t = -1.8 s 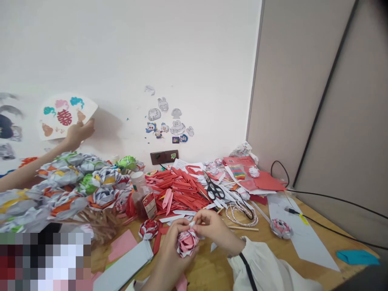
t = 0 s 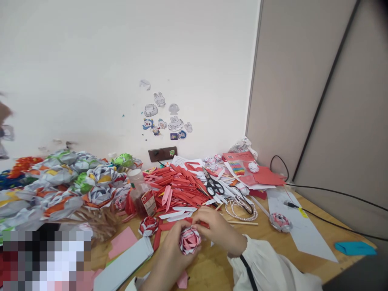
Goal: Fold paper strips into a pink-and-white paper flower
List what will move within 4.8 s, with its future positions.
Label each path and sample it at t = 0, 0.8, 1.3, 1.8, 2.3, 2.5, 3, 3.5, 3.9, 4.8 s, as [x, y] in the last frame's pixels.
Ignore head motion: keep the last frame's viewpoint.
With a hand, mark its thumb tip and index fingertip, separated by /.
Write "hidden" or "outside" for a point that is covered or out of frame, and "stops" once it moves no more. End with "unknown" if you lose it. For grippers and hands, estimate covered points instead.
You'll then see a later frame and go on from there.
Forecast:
pink-and-white paper flower: [190, 240] [185, 236] [179, 236] [179, 236] [185, 236] [185, 236] [184, 234] [186, 238] [186, 237] [178, 233]
left hand: [192, 244]/[193, 229] [191, 237]/[191, 223] [189, 233]/[185, 227] [190, 236]/[183, 219] [192, 241]/[187, 216] [190, 235]/[187, 218] [190, 235]/[187, 219] [187, 238]/[191, 219] [187, 238]/[192, 222] [185, 230]/[183, 217]
right hand: [191, 225]/[192, 230] [194, 225]/[187, 220] [190, 227]/[183, 226] [190, 230]/[183, 225] [190, 224]/[188, 215] [189, 221]/[190, 218] [191, 221]/[194, 220] [191, 224]/[194, 219] [194, 225]/[190, 223] [190, 228]/[180, 220]

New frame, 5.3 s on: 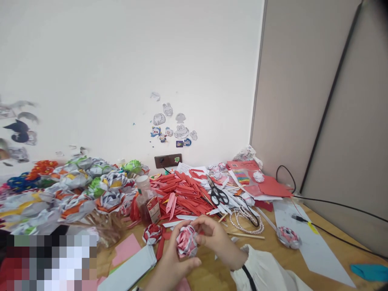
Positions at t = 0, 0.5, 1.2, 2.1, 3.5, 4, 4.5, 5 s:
pink-and-white paper flower: [187, 241] [186, 236] [186, 244] [181, 243] [185, 243] [186, 243] [195, 252] [191, 246]
thin wooden stick: [247, 236] [247, 236] [247, 236] [247, 236] [217, 235] [219, 236] [229, 210] [221, 206]
left hand: [196, 255]/[189, 224] [193, 250]/[183, 213] [194, 255]/[188, 227] [194, 245]/[186, 227] [196, 246]/[190, 229] [197, 247]/[192, 228] [204, 270]/[203, 241] [202, 262]/[199, 237]
right hand: [195, 240]/[189, 226] [198, 237]/[195, 226] [195, 250]/[196, 239] [191, 242]/[191, 239] [194, 233]/[192, 235] [195, 229]/[195, 232] [233, 200]/[229, 200] [230, 195]/[225, 197]

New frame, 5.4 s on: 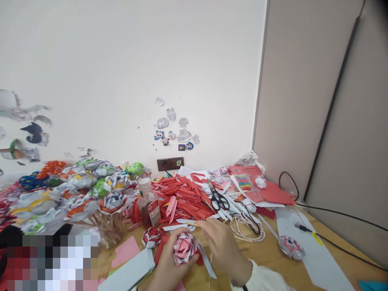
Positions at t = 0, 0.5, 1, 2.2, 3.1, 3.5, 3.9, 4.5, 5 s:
pink-and-white paper flower: [184, 248] [184, 249] [185, 251] [186, 252] [186, 254] [184, 246] [183, 237] [187, 246] [188, 249]
thin wooden stick: [212, 229] [218, 241] [219, 245] [218, 244] [219, 245] [218, 246] [218, 241] [222, 250] [221, 248]
left hand: [193, 254]/[188, 234] [196, 251]/[189, 232] [197, 253]/[189, 235] [190, 255]/[191, 235] [188, 255]/[190, 235] [192, 251]/[185, 231] [188, 246]/[180, 224] [195, 247]/[190, 232] [193, 250]/[189, 232]
right hand: [206, 228]/[195, 225] [195, 239]/[188, 228] [197, 241]/[189, 235] [196, 240]/[193, 240] [199, 239]/[194, 239] [200, 239]/[195, 227] [204, 226]/[199, 229] [197, 233]/[195, 237] [199, 232]/[193, 234]

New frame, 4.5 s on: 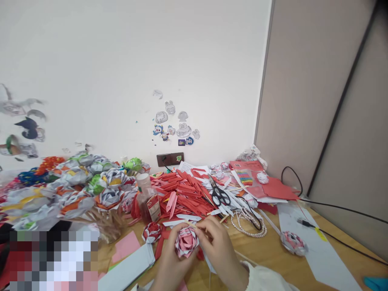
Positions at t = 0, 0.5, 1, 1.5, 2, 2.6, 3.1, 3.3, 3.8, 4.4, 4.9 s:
thin wooden stick: [223, 246] [222, 244] [221, 241] [221, 240] [219, 236] [217, 240] [218, 239] [218, 236] [218, 233] [221, 234] [221, 235]
left hand: [195, 242]/[190, 227] [193, 245]/[189, 228] [194, 247]/[191, 229] [192, 249]/[190, 230] [195, 247]/[192, 229] [192, 247]/[192, 231] [191, 250]/[193, 231] [191, 250]/[193, 230] stops
right hand: [197, 228]/[195, 233] [199, 228]/[193, 230] [197, 229]/[194, 231] [199, 230]/[194, 236] [198, 228]/[197, 234] [198, 232]/[192, 235] [200, 234]/[195, 238] [201, 234]/[195, 236] [197, 235]/[196, 236] [199, 234]/[197, 235] [199, 233]/[200, 239]

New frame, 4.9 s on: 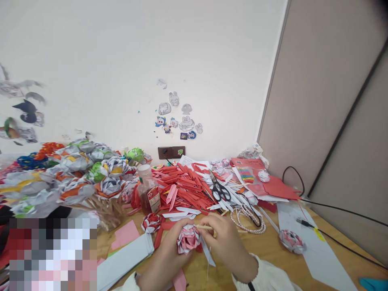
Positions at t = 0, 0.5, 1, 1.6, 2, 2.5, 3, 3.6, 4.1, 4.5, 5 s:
pink-and-white paper flower: [189, 238] [187, 236] [185, 228] [184, 230] [187, 232] [188, 234] stops
thin wooden stick: [221, 230] [219, 233] [213, 228] [217, 238] [215, 236] [217, 237] [217, 237] [218, 234] [222, 234] [221, 236] [220, 233]
left hand: [191, 245]/[195, 223] [190, 241]/[189, 220] [192, 236]/[183, 215] [193, 236]/[183, 218] [190, 236]/[186, 221] [190, 239]/[188, 222] [189, 240]/[189, 222] [190, 241]/[189, 222] stops
right hand: [199, 226]/[199, 232] [203, 230]/[193, 223] [203, 223]/[198, 215] [202, 223]/[195, 223] [200, 225]/[193, 223] [202, 223]/[196, 223] [200, 224]/[195, 224] [201, 225]/[198, 229] [200, 222]/[200, 224] [200, 226]/[196, 228] [195, 224]/[198, 232]

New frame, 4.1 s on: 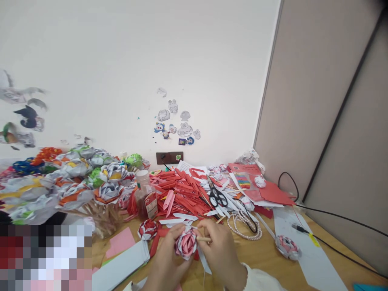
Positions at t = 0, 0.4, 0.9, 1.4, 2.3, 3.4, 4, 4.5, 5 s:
right hand: [197, 228]/[197, 230] [196, 231]/[193, 234] [192, 229]/[195, 238] [191, 234]/[195, 238] [196, 234]/[196, 235] [192, 237]/[195, 242] [194, 233]/[197, 239] [195, 233]/[194, 242] [195, 234]/[192, 239]

